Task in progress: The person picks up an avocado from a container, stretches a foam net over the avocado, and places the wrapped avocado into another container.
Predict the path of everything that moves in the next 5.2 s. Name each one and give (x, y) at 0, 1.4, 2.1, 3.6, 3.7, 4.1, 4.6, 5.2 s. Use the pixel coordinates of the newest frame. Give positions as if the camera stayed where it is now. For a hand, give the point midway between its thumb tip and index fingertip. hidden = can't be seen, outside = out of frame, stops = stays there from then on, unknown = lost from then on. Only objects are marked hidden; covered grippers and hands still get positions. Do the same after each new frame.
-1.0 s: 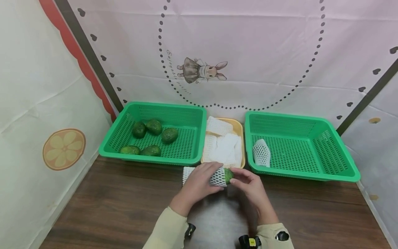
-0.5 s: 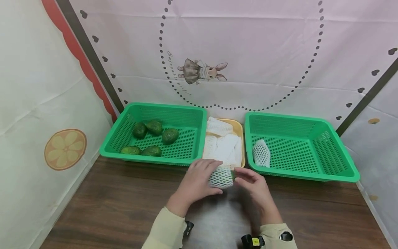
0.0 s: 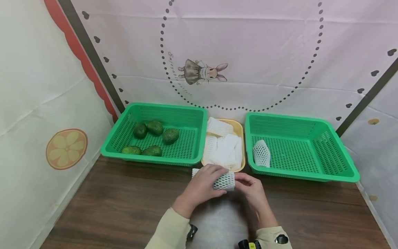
green avocado: (221, 181) (263, 149) (279, 144) (274, 154) stops
white foam net: (216, 180) (260, 147) (279, 143) (274, 154) stops
left hand: (218, 180) (207, 164) (190, 163) unknown
right hand: (224, 177) (256, 149) (274, 146) (266, 153) (265, 151) (277, 144) (265, 155) (254, 160)

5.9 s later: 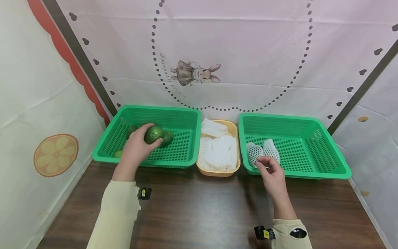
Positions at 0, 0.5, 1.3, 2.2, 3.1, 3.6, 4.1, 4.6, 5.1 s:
green avocado: (154, 135) (163, 151) (183, 163) (207, 183) (212, 190) stops
white foam net: (221, 150) (221, 150) (221, 150) (221, 150) (221, 150) (221, 150) (221, 149) (218, 152) (214, 159)
left hand: (151, 131) (161, 146) (181, 161) (203, 180) (208, 188) (197, 168) (192, 157) (193, 162) (200, 160)
right hand: (249, 160) (249, 160) (251, 160) (246, 162) (244, 162) (214, 153) (206, 157) (212, 147) (216, 153)

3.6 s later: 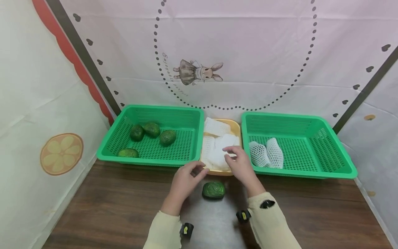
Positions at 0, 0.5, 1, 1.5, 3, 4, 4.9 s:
green avocado: (213, 190) (213, 190) (213, 190) (213, 190) (220, 185) (229, 175) (224, 179)
white foam net: (223, 149) (223, 149) (221, 152) (216, 159) (199, 177) (205, 178) (211, 180)
left hand: (199, 168) (194, 157) (195, 161) (203, 160) (186, 177) (194, 178) (208, 178)
right hand: (217, 152) (208, 156) (215, 146) (219, 152) (214, 185) (225, 176) (218, 178)

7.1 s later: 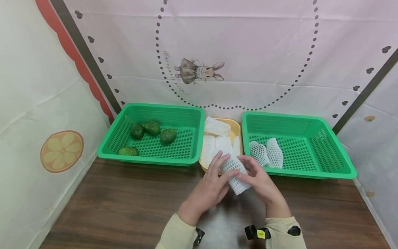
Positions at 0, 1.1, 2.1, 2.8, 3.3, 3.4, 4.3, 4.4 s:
green avocado: (234, 172) (289, 154) (292, 156) stops
white foam net: (234, 173) (289, 153) (292, 155) stops
green avocado: (168, 136) (168, 136) (168, 136) (170, 136) (172, 113) (177, 111) (211, 175) (214, 180)
left hand: (225, 177) (186, 166) (156, 112) (165, 136) (165, 115) (171, 111) (203, 174) (205, 179)
right hand: (231, 163) (282, 157) (296, 161) (288, 168) (285, 168) (283, 167) (273, 169) (273, 170)

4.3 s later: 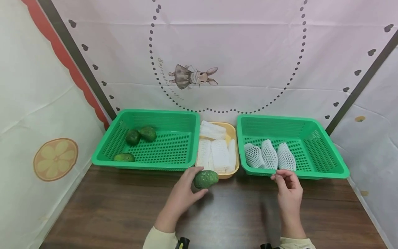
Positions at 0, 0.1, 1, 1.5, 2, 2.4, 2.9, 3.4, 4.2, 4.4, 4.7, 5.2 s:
green avocado: (206, 179) (209, 183) (212, 186) (212, 188) (212, 188) (212, 188) (212, 188) (212, 188) (213, 187) (213, 188) (224, 181) (222, 183)
white foam net: (220, 154) (220, 154) (220, 154) (220, 154) (219, 151) (218, 155) (216, 173) (214, 184) (191, 181) (190, 182) (191, 183) (192, 188)
left hand: (198, 178) (201, 183) (204, 185) (200, 186) (186, 179) (185, 180) (202, 178) (203, 183) (177, 181) (178, 183) (180, 184) (195, 186)
right hand: (268, 171) (267, 172) (263, 172) (249, 164) (211, 159) (214, 153) (222, 162) (210, 178) (205, 186) (207, 186) (216, 181) (214, 181)

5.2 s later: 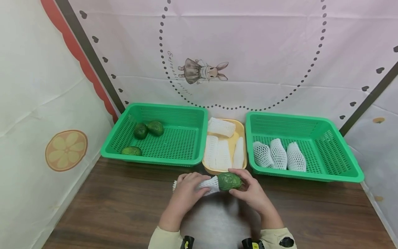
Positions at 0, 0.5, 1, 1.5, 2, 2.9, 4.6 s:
white foam net: (199, 185) (200, 184) (200, 185) (203, 185) (206, 186) (211, 187) (225, 184)
left hand: (202, 183) (202, 180) (208, 182) (214, 184) (218, 185) (214, 187) (212, 182)
right hand: (221, 179) (219, 179) (219, 180) (218, 181) (219, 181) (226, 183) (230, 181)

